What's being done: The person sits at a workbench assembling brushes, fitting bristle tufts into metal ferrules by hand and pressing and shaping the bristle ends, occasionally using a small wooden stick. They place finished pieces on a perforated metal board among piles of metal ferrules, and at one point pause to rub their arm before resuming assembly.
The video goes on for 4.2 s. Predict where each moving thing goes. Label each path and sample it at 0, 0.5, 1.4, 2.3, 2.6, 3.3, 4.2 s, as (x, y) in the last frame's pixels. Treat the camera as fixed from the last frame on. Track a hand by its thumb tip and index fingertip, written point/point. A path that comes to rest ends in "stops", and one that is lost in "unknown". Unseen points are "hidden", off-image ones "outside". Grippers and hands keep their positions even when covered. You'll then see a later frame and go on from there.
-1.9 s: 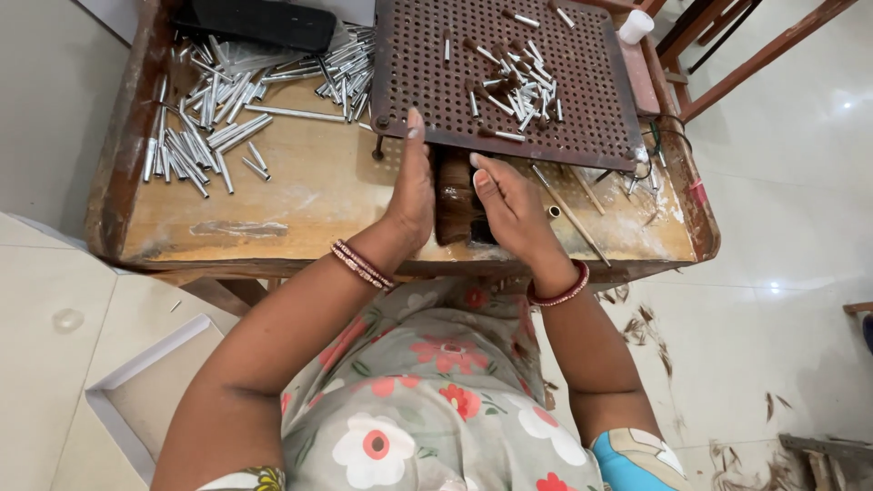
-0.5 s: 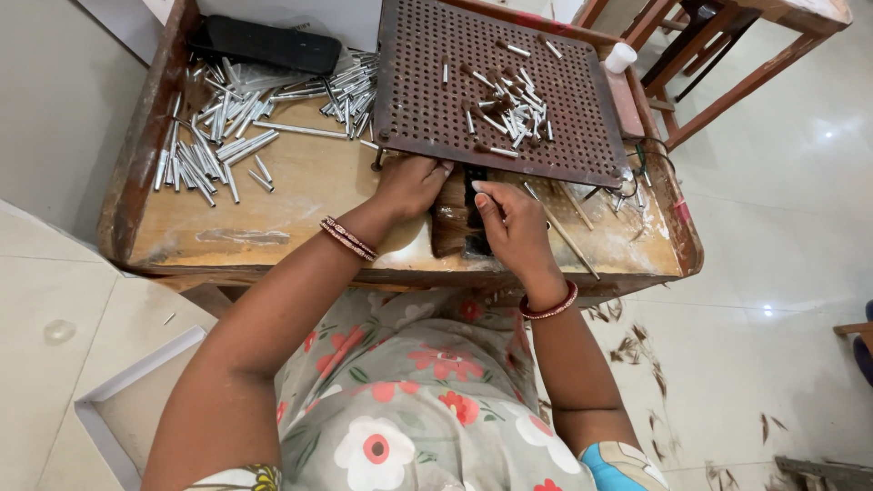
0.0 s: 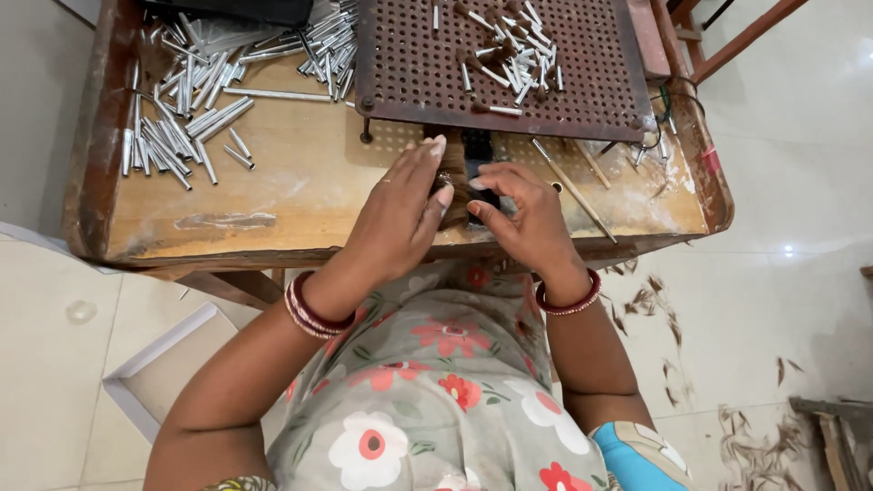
stack of brown bristles: (452, 191) (448, 154) (443, 194) (445, 191) (447, 193) (449, 202) (455, 199)
left hand: (449, 194)/(442, 144) (477, 264)/(459, 183) (434, 143)/(446, 124) (454, 165)/(451, 122) (449, 166)/(448, 133) (444, 188)/(443, 119) (448, 186)/(448, 108)
right hand: (471, 206)/(478, 181) (477, 201)/(483, 194) (453, 186)/(458, 136) (453, 146)/(459, 123) (447, 147)/(449, 112) (436, 166)/(444, 136) (441, 157)/(445, 139)

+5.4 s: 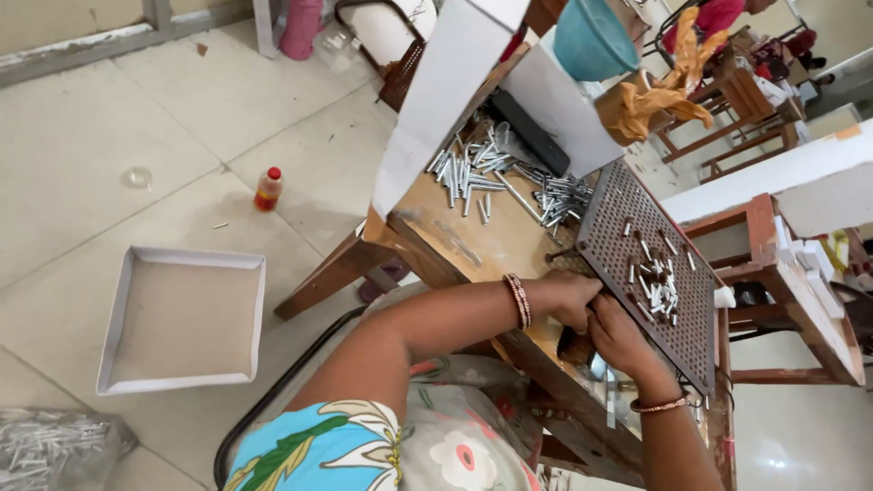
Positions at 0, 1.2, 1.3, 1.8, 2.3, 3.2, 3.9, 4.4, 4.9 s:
left hand: (583, 332)/(590, 296) (587, 335)/(608, 293) (588, 334)/(608, 292) (585, 339)/(606, 295) (586, 342)/(609, 297) (588, 342)/(616, 297) stops
right hand: (589, 314)/(587, 308) (597, 320)/(603, 313) (599, 319)/(604, 311) (598, 332)/(595, 321) (597, 341)/(602, 321) stops

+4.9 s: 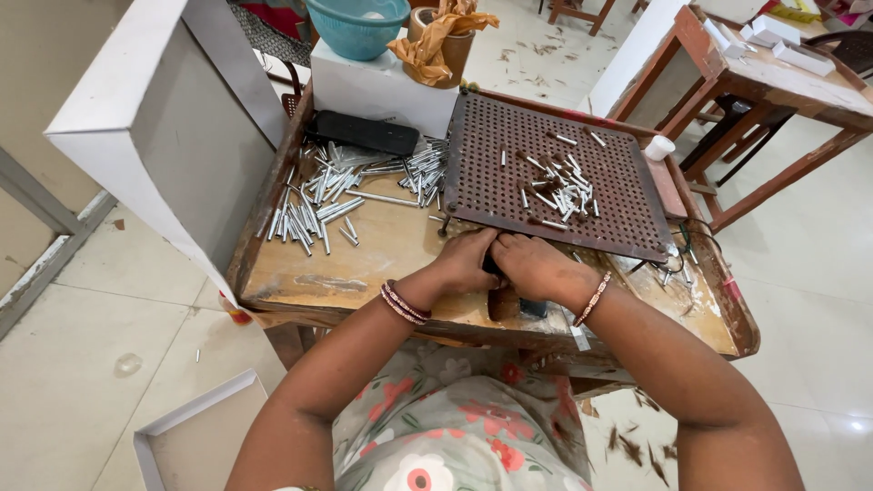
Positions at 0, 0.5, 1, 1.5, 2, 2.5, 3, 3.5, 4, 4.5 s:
stack of brown bristles: (503, 301) (504, 302) (504, 302) (493, 290) (500, 294) (499, 294) (492, 285) (491, 277) (492, 289) (493, 300)
left hand: (504, 286)/(506, 228) (502, 287)/(506, 228) (504, 285)/(503, 234) (482, 250)/(470, 234) (483, 265)/(481, 246) (480, 266)/(481, 247) (459, 263)/(456, 246) (463, 255)/(461, 238) (469, 254)/(466, 239) (467, 270)/(464, 252)
right hand: (510, 279)/(503, 258) (510, 280)/(504, 259) (511, 283)/(504, 260) (542, 307)/(532, 269) (569, 278)/(547, 265) (567, 281)/(532, 263) (490, 341)/(504, 289) (482, 326)/(494, 279) (483, 310)/(488, 268) (574, 289)/(535, 268)

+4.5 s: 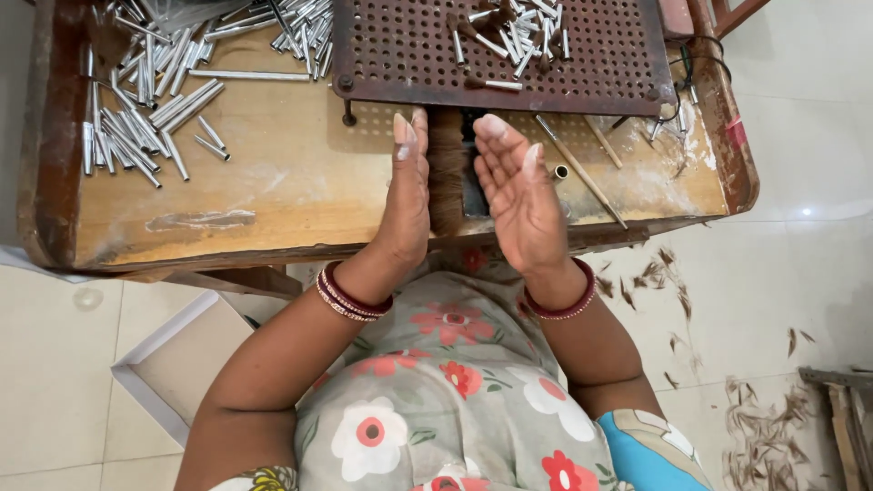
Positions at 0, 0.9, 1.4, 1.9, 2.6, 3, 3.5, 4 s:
perforated brown metal board: (498, 20) (498, 20) (498, 20) (498, 20) (500, 26) (483, 42) stops
left hand: (400, 139)/(399, 107) (388, 155)/(398, 123) (420, 177)/(417, 135) (396, 166)/(396, 125) (351, 134)/(358, 100) (362, 157)/(352, 94) (402, 190)/(405, 145) (426, 207)/(422, 178)
right hand: (545, 150)/(493, 122) (530, 162)/(488, 129) (452, 235)/(453, 213) (520, 162)/(534, 141) (572, 142)/(570, 124) (530, 169)/(541, 150) (442, 210)/(445, 196) (443, 192)/(452, 192)

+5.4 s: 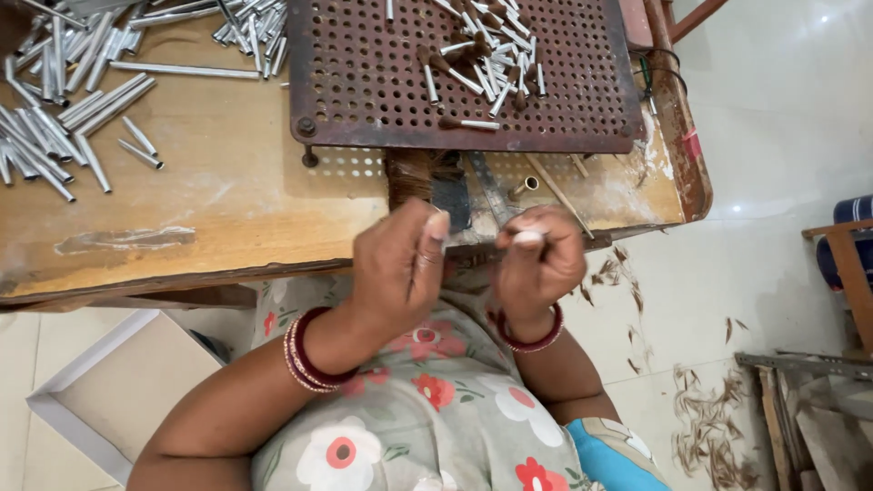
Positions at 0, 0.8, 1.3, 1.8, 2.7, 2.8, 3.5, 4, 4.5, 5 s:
small brass cylinder mold: (527, 185) (527, 185) (527, 185) (526, 206) (533, 202) (531, 199) stops
silver ferrule with brown bristle tip: hidden hidden hidden hidden hidden hidden (507, 51) (542, 24) (510, 37) (518, 31)
small tuft of brown bristles: (525, 235) (546, 194) (526, 192) (520, 194) (527, 192) (525, 187) hidden hidden hidden hidden
left hand: (450, 219)/(443, 229) (510, 209)/(551, 133) (483, 197)/(488, 154) (359, 180)/(336, 181) (332, 178)/(325, 177) (332, 176)/(325, 175) (345, 183)/(334, 178) (352, 185)/(345, 180) (356, 198)/(351, 193) (364, 204)/(359, 200)
right hand: (522, 235)/(522, 222) (544, 191)/(546, 185) (509, 247)/(557, 177) (505, 205)/(523, 189) (501, 201)/(526, 192) (499, 202)/(525, 195) (497, 64)/(507, 51) (553, 37)/(520, 50) (534, 74)/(519, 70) (514, 90)/(556, 63)

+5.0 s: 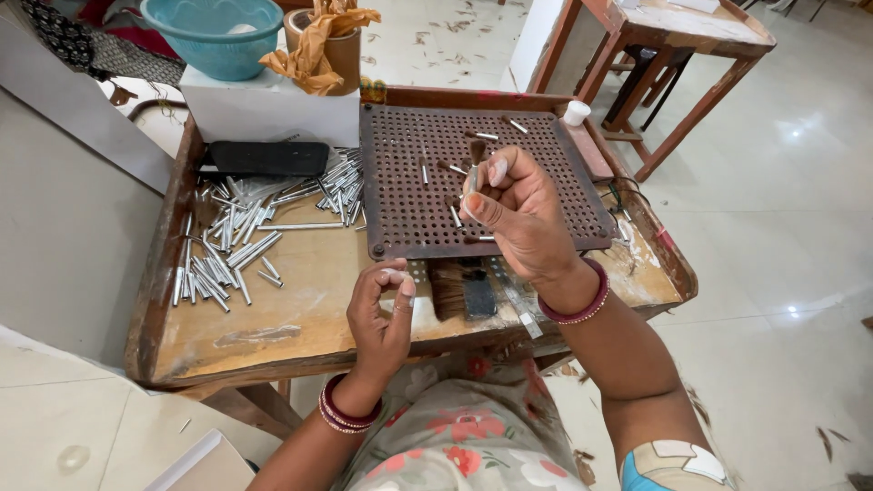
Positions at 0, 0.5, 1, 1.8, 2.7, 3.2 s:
small tuft of brown bristles: hidden hidden hidden (530, 288) (523, 286) (530, 312)
left hand: (407, 283)/(404, 281) (404, 289)/(400, 287) (399, 294)/(394, 292) (383, 293)/(377, 290) (443, 297)/(433, 288) (512, 309)/(514, 317)
right hand: (476, 197)/(497, 183) (494, 185)/(513, 171) (530, 274)/(551, 246) (509, 297)/(526, 290) (524, 277)/(534, 279) (551, 315)/(547, 313)

